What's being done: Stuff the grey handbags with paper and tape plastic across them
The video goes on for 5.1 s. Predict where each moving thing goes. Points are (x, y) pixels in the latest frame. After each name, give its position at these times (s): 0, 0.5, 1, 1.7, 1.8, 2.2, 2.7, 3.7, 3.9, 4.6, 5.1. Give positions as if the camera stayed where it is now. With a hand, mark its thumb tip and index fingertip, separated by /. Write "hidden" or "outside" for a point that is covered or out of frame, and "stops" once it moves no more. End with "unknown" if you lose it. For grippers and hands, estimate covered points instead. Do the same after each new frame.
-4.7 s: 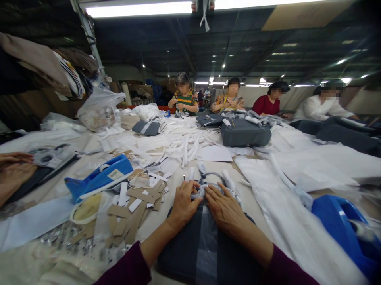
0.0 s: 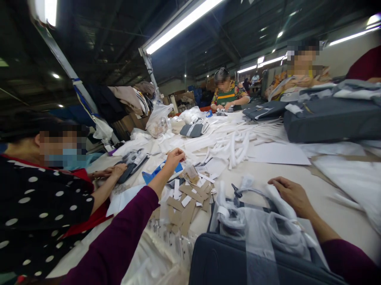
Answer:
brown hang tag with string: (190, 172) (168, 166) (122, 226) outside outside outside hidden hidden hidden hidden hidden
left hand: (186, 153)/(183, 155) (164, 142)/(161, 144) (136, 172)/(133, 167) outside/(117, 238) outside/(127, 244) (85, 273)/(96, 266) outside (258, 202)/(260, 198) (251, 202)/(258, 196) (256, 202)/(255, 198) (253, 203)/(255, 200)
right hand: (273, 182)/(269, 184) (269, 183)/(267, 185) (212, 231)/(211, 196) (114, 256)/(124, 260) (112, 255)/(123, 260) outside outside (271, 162)/(272, 166) (260, 184)/(257, 185) (267, 193)/(257, 192) (269, 194)/(261, 196)

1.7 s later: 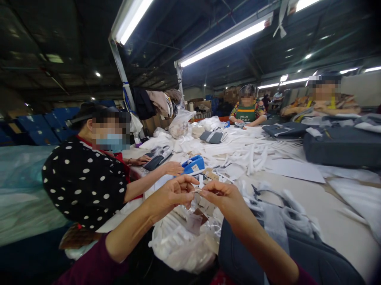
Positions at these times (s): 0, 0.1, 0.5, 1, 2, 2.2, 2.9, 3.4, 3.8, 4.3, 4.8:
brown hang tag with string: (193, 223) (193, 220) (195, 233) (217, 254) hidden hidden hidden hidden hidden (304, 196) (286, 183)
left hand: (197, 196)/(199, 185) (201, 201)/(202, 190) (199, 189)/(196, 192) (213, 197)/(214, 193) (276, 196)/(279, 192) (270, 197)/(276, 193) (274, 198)/(274, 193) (271, 197)/(274, 194) (279, 196)/(273, 192) (279, 190)/(273, 186) (274, 183)/(266, 181)
right hand: (200, 191)/(201, 197) (200, 190)/(201, 197) (196, 207)/(201, 209) (207, 214)/(208, 218) (291, 166)/(291, 171) (279, 185)/(275, 186) (284, 192)/(275, 191) (286, 193)/(279, 194) unknown

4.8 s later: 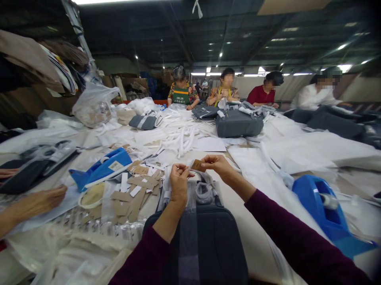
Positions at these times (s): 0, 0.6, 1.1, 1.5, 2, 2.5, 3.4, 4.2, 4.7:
grey handbag with plastic strip: (193, 241) (193, 241) (193, 241) (193, 241) (193, 241) (193, 241) (193, 241) (196, 225) (221, 215)
brown hang tag with string: (198, 165) (197, 170) (186, 168) (189, 167) (202, 166) (207, 168) hidden hidden hidden
left hand: (190, 168)/(185, 168) (187, 168)/(182, 164) (189, 171)/(184, 166) (190, 169)/(188, 166) (192, 168)/(192, 163) (201, 174)/(203, 175) (189, 172)/(194, 163) (167, 208)/(161, 194) (238, 192)/(243, 193)
right hand: (202, 167)/(202, 166) (200, 170)/(197, 170) (193, 172)/(194, 171) (197, 174)/(195, 169) (200, 170)/(198, 169) (206, 170)/(203, 171) unknown

